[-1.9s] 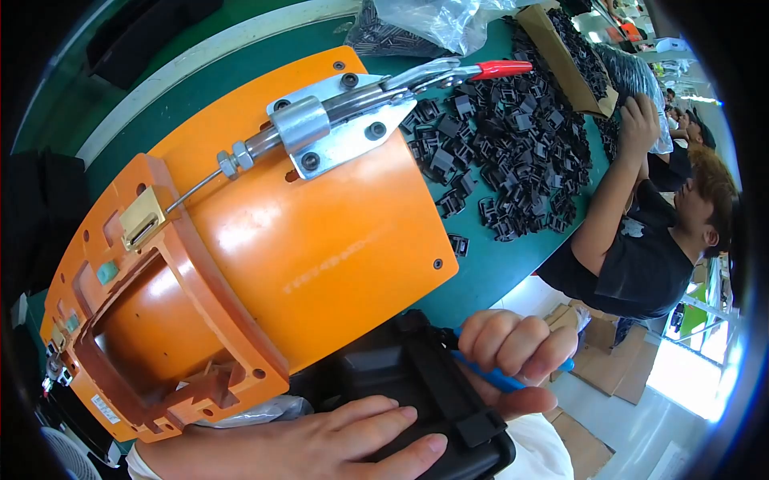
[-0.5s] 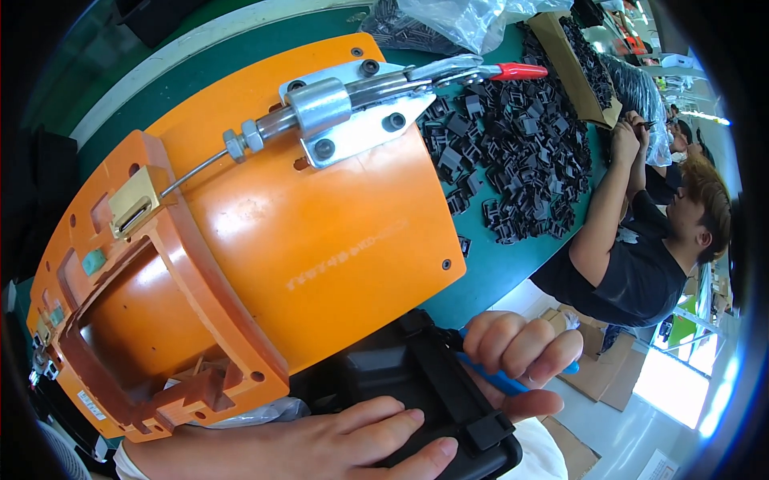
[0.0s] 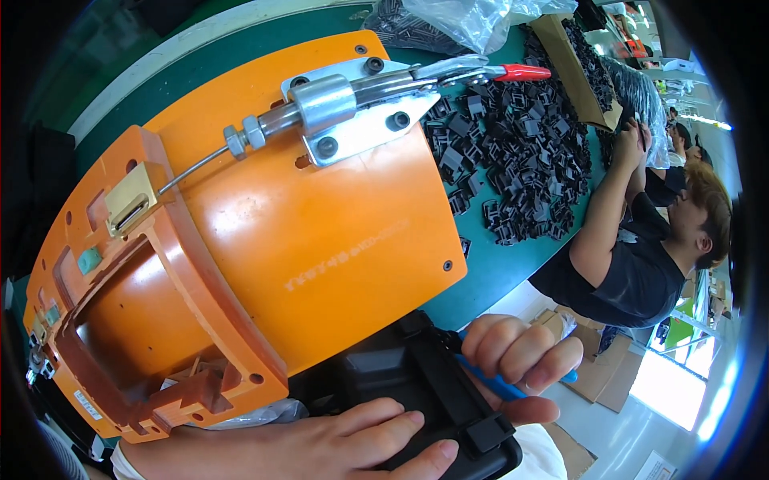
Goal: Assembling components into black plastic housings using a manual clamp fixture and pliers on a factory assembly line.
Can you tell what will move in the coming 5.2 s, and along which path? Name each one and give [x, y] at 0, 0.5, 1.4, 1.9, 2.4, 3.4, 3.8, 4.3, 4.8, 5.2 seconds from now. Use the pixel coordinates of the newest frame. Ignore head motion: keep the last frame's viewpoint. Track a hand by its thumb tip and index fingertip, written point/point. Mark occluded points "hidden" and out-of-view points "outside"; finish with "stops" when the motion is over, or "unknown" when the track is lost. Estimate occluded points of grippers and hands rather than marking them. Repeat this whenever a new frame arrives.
black plastic housing: [406, 398] [407, 399] [407, 397] [407, 397] [405, 403] [157, 397] [200, 397] [189, 320] [182, 321] [181, 298]
blue-handled pliers: [502, 377] [502, 375] [499, 374] [497, 374] [537, 290] [456, 253] stops
left hand: [412, 478]/outside outside outside outside outside [91, 467]/[77, 403] outside/[74, 428] [157, 467]/[35, 375] outside/[59, 383] [162, 427]/[69, 357]
right hand: [547, 432]/[540, 375] [553, 427]/[540, 370] [551, 426]/[538, 367] [550, 426]/[537, 366] [500, 289]/[522, 252] [201, 472]/[208, 408] [181, 408]/[163, 349] [132, 263]/[120, 223] [105, 206]/[131, 180] outside

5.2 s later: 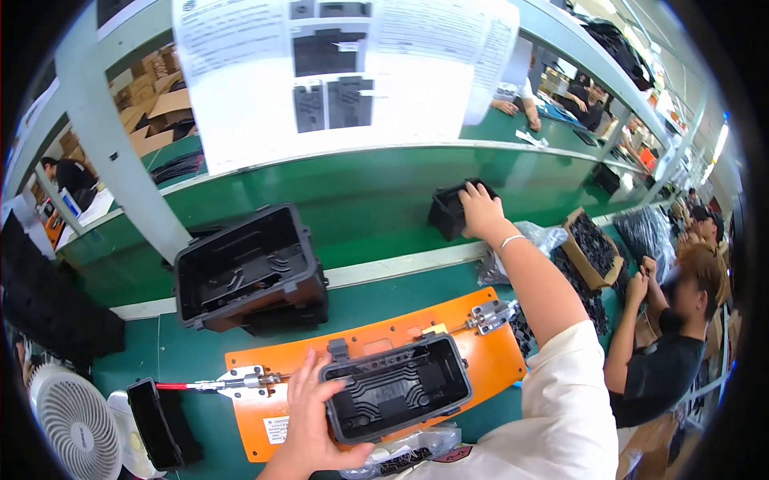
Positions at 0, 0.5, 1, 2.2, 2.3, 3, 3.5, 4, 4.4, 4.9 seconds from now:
black plastic housing: [460, 209] [398, 268] hidden [403, 259] stops
black plastic housing: hidden [110, 322] [110, 322] [110, 322] [110, 322] [110, 322] [110, 322] [240, 253] [176, 326] [67, 282]
stack of black plastic housings: [251, 272] [251, 272] [286, 258] [144, 294] [144, 294] [140, 304] [134, 300] [135, 308] stops
left hand: [375, 440]/[345, 383] [327, 416]/[295, 384] [173, 267]/[216, 259] [81, 306]/[96, 291] [79, 305]/[95, 290] [70, 300]/[89, 293] [71, 310]/[89, 292] [63, 312]/[74, 307] [76, 319]/[84, 320] [88, 329]/[94, 324]
right hand: [468, 226]/[463, 203] [409, 280]/[409, 262] [312, 195]/[304, 238] [136, 244]/[162, 248] [134, 245]/[160, 248] [116, 260]/[134, 234] [148, 298]/[149, 249] [281, 262]/[275, 247] [246, 275]/[240, 258] [94, 286]/[88, 267]

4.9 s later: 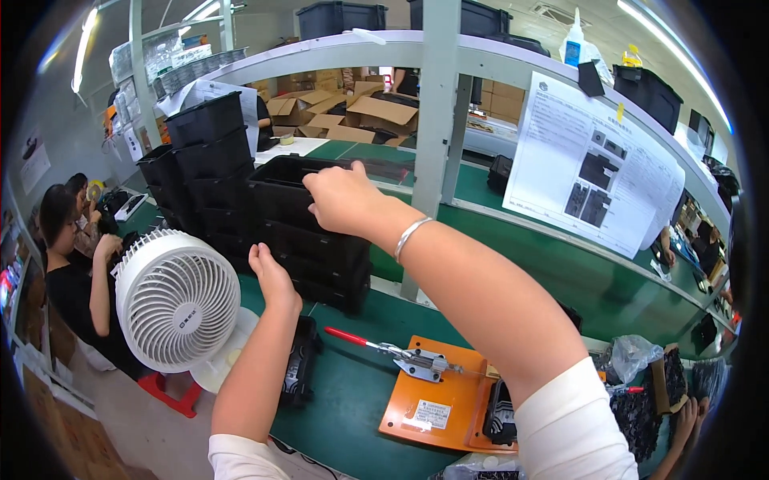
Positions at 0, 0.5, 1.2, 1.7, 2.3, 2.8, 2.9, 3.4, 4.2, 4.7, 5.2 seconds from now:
black plastic housing: [502, 414] [502, 414] [499, 410] [503, 418] [507, 422] [516, 419] [516, 421] [509, 424] stops
red-handled toggle clamp lever: [630, 390] [630, 390] [630, 390] [630, 390] [630, 390] [630, 390] [630, 390] [630, 390] [638, 380] stops
left hand: [258, 242]/[256, 243] [256, 268]/[255, 252] [484, 373]/[476, 360] [483, 386]/[485, 364] [499, 371]/[504, 356] [513, 387]/[524, 372] [527, 395]/[535, 381] [535, 398]/[539, 385] stops
right hand: [317, 213]/[318, 195] [556, 346]/[562, 322] [589, 427]/[593, 425] [549, 388]/[556, 391] [560, 380]/[565, 383] [571, 381]/[580, 367] [571, 381]/[577, 371] [573, 376]/[580, 372] [670, 353]/[662, 367] stops

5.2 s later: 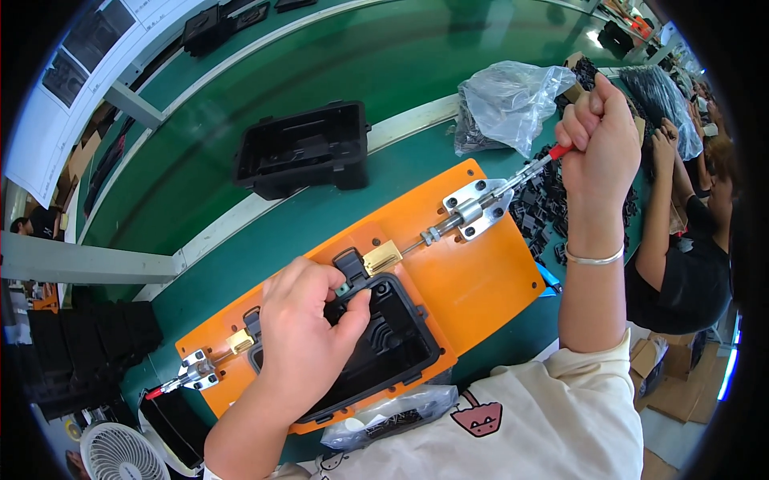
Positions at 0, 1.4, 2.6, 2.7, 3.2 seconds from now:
black plastic housing: [361, 346] [335, 377] [358, 42] stops
black plastic housing: [302, 149] [302, 149] [307, 143] [252, 149] [262, 392]
red-handled toggle clamp lever: [558, 152] [565, 171] stops
left hand: [359, 299]/[339, 289] [254, 401]/[230, 414] [364, 354]/[336, 335] [361, 374]/[289, 329] outside/[186, 412]
right hand: [599, 79]/[599, 111] [413, 454]/[489, 460] [329, 171]/[333, 144] [272, 174]/[283, 145] [360, 441]/[329, 431]

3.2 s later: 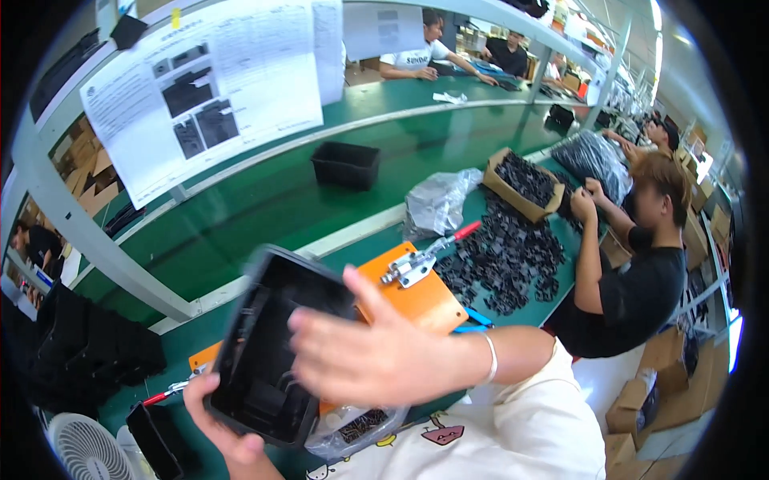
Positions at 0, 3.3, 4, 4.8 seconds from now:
black plastic housing: [279, 346] [323, 356] stops
small black latch clip: hidden [446, 274] [341, 328] [350, 278]
small black latch clip: hidden hidden [291, 359] [314, 369]
left hand: [262, 433]/[210, 371] outside [299, 365]/[298, 342] [315, 372]/[324, 365]
right hand: [339, 379]/[320, 364] [447, 276]/[444, 265] [355, 332]/[334, 312] [345, 286]/[333, 264]

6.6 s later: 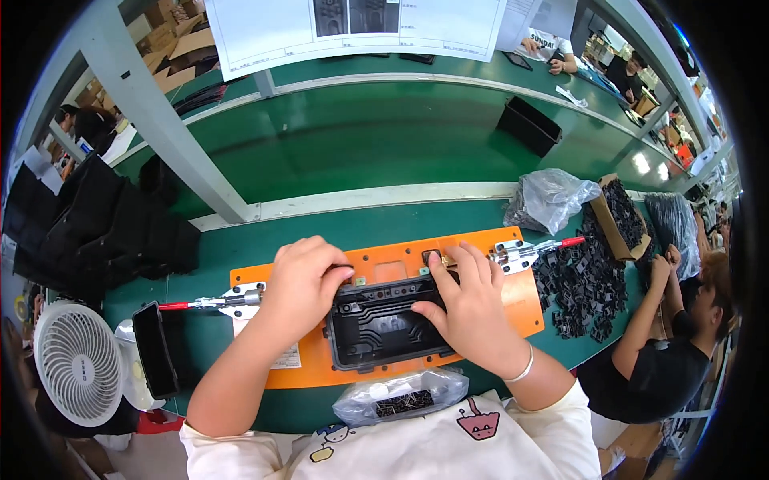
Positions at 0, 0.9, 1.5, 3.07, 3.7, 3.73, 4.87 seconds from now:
red-handled toggle clamp lever: [178, 306] [178, 306] [178, 306] [226, 300] [181, 304] stops
left hand: [343, 269]/[340, 265] [234, 333]/[218, 316] [371, 375]/[366, 364] [256, 275]/[248, 267] [453, 275]/[433, 229] [452, 276]/[433, 232] [329, 325]/[307, 313]
right hand: [420, 306]/[436, 261] [418, 413]/[412, 403] [388, 373]/[380, 360] [378, 308]/[363, 263] [590, 230]/[573, 224] [596, 226]/[580, 221] [458, 300]/[473, 278]

